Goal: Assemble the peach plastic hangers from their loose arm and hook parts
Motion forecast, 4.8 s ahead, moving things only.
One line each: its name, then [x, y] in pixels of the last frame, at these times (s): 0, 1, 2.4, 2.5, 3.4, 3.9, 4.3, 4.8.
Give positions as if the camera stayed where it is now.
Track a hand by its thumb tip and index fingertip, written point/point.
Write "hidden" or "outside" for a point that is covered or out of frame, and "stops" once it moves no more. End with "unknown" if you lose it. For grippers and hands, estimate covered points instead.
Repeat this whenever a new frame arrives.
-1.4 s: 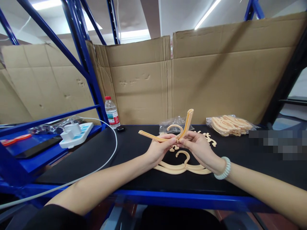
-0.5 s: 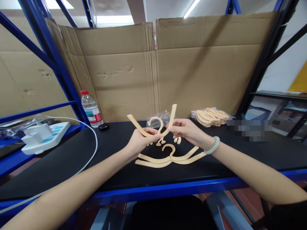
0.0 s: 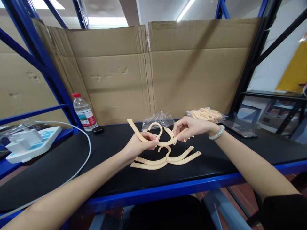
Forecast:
peach plastic hanger: [161, 142] [166, 157] stops
peach hanger arm: hidden [142, 135] [143, 131] [144, 129] [131, 118] [138, 133] [139, 137] [141, 136]
peach hanger hook: hidden [154, 140] [170, 127] [170, 127] [168, 118] [165, 126] [163, 128] [162, 129]
left hand: [160, 143]/[157, 142] [144, 158]/[147, 157] [146, 131]/[145, 131] [145, 129]/[146, 130] [145, 129]/[142, 124] [157, 139]/[153, 135] [158, 142]/[156, 138] [159, 143]/[156, 140]
right hand: [178, 142]/[176, 139] [188, 153]/[185, 152] [169, 127]/[167, 130] [169, 125]/[167, 128] [171, 119]/[168, 120] [159, 137]/[159, 134] [160, 138]/[159, 137] [159, 140]/[160, 138]

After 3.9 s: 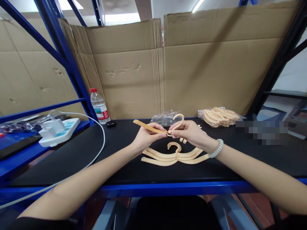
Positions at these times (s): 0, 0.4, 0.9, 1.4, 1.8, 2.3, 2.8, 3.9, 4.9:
peach hanger hook: [177, 123] [175, 125] [174, 126] [176, 124] [175, 123] [169, 125] [167, 125] [165, 121] [163, 124]
peach hanger arm: [184, 134] [184, 134] [184, 134] [184, 134] [184, 134] [184, 134] [182, 133] [190, 116] [176, 113]
left hand: [168, 136]/[163, 131] [169, 138]/[167, 134] [170, 140]/[167, 136] [170, 138]/[166, 135] [169, 135]/[164, 133] [171, 138]/[160, 138] [169, 136]/[159, 137] [167, 132]/[164, 129] [167, 134]/[164, 132]
right hand: [171, 134]/[170, 131] [172, 135]/[170, 134] [170, 137]/[171, 135] [169, 135]/[171, 134] [172, 128]/[170, 132] [177, 120]/[177, 124] [178, 136]/[184, 134] [194, 112]/[191, 113] [173, 126]/[174, 125]

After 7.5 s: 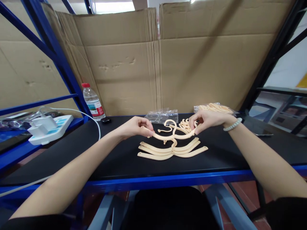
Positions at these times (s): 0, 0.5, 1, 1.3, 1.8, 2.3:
peach hanger hook: [172, 128] [169, 134] stops
peach hanger arm: hidden [148, 129] [148, 129] [146, 129] [144, 128] [130, 125]
peach hanger hook: [166, 131] [166, 131] [166, 131] [166, 131] [165, 128] [175, 115]
left hand: [154, 135]/[153, 132] [154, 138]/[155, 138] [153, 129]/[152, 129] [149, 125]/[146, 126] [144, 129]/[141, 131] [131, 126]/[129, 129]
right hand: [197, 135]/[194, 132] [212, 112]/[210, 113] unknown

